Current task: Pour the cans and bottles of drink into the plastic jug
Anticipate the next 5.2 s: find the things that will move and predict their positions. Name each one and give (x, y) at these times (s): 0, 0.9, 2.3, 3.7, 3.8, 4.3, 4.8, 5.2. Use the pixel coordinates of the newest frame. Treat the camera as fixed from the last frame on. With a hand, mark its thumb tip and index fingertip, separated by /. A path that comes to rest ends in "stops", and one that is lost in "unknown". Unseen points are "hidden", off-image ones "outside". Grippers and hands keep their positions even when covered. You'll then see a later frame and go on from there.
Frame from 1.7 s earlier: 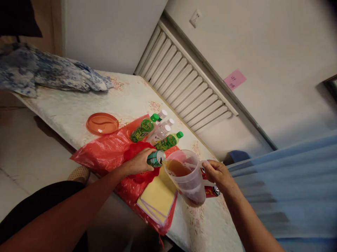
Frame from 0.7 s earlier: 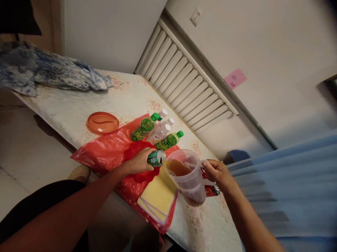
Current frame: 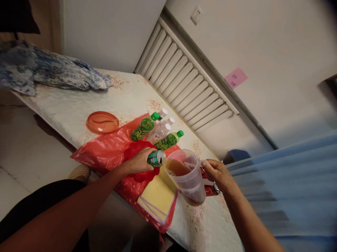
green drink can: (156, 159) (156, 156) (138, 133) (157, 188) (168, 198) (188, 223) (205, 220) (215, 214)
clear plastic jug: (187, 176) (188, 168) (164, 145) (164, 148) stops
left hand: (152, 167)/(158, 153) (152, 165)/(158, 152) (143, 141)/(137, 125) (163, 204)/(155, 175) (171, 216)/(165, 183) (184, 240)/(187, 208) (176, 193)/(177, 187) (172, 183)/(172, 176)
right hand: (201, 161)/(210, 173) (212, 160)/(212, 175) (188, 153)/(184, 164) (175, 202)/(178, 181) (176, 218)/(179, 187) (189, 242)/(190, 212) (206, 227)/(207, 210) (215, 218)/(216, 209)

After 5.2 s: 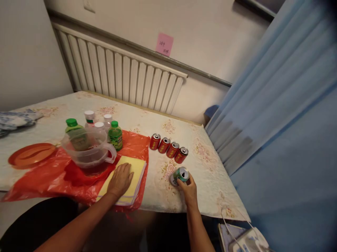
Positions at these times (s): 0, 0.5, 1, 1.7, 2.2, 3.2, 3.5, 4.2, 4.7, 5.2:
green drink can: (181, 176) (190, 168) (190, 163) stops
right hand: (178, 179)/(183, 171) (188, 168)/(193, 164) (188, 163)/(192, 159) (186, 165)/(193, 160) (186, 165)/(192, 161) stops

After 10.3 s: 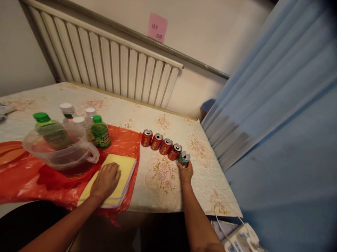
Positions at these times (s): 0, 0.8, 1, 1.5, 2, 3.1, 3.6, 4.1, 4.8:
green tea bottle: (101, 133) (101, 133) (101, 133) (101, 133) (101, 133) hidden (118, 132) (119, 157) (122, 166)
green bottle cap: (97, 119) (97, 119) (97, 119) (97, 119) (97, 119) hidden (118, 119) (123, 137) (107, 148)
left hand: (120, 171)/(120, 167) (116, 173)/(119, 171) (115, 174)/(118, 170) (115, 174)/(118, 172) (114, 177)/(117, 172) (108, 179)/(112, 177) (111, 177)/(115, 172) unknown
right hand: (180, 163)/(184, 160) (179, 174)/(182, 171) (173, 179)/(175, 175) (166, 179)/(170, 176) (166, 179)/(171, 176) unknown

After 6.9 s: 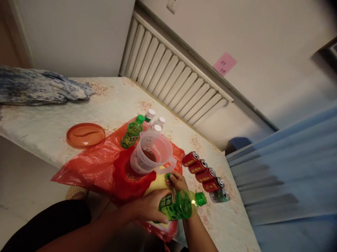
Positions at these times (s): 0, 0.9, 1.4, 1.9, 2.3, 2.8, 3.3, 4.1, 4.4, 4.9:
clear plastic jug: (151, 153) (151, 153) (147, 153) (163, 147) (189, 156) (196, 174) (194, 178) (190, 171) stops
green tea bottle: (180, 205) (180, 208) (175, 207) (172, 208) (156, 164) (152, 161) (150, 158) stops
left hand: (165, 224)/(173, 200) (164, 228)/(172, 200) (159, 234)/(170, 203) (149, 242)/(168, 200) (147, 187)/(156, 161) unknown
right hand: (167, 174)/(168, 176) (175, 166)/(172, 163) (174, 161)/(168, 171) (191, 151)/(190, 166) (221, 155)/(223, 170) (229, 160)/(234, 179) (224, 157)/(230, 175) (215, 148)/(223, 163) (213, 146)/(221, 161) (211, 144)/(220, 158)

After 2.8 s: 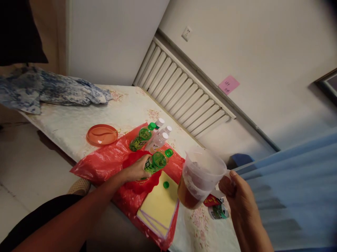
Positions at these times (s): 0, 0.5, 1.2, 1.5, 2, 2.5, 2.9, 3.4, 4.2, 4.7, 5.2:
clear plastic jug: (200, 178) (198, 180) (196, 175) stops
right hand: (230, 171)/(233, 189) (225, 167)/(230, 185) (218, 158)/(224, 173) (216, 156)/(223, 171) (214, 154)/(221, 168) (213, 152)/(221, 166) (212, 152)/(222, 164) (211, 150)/(221, 163) stops

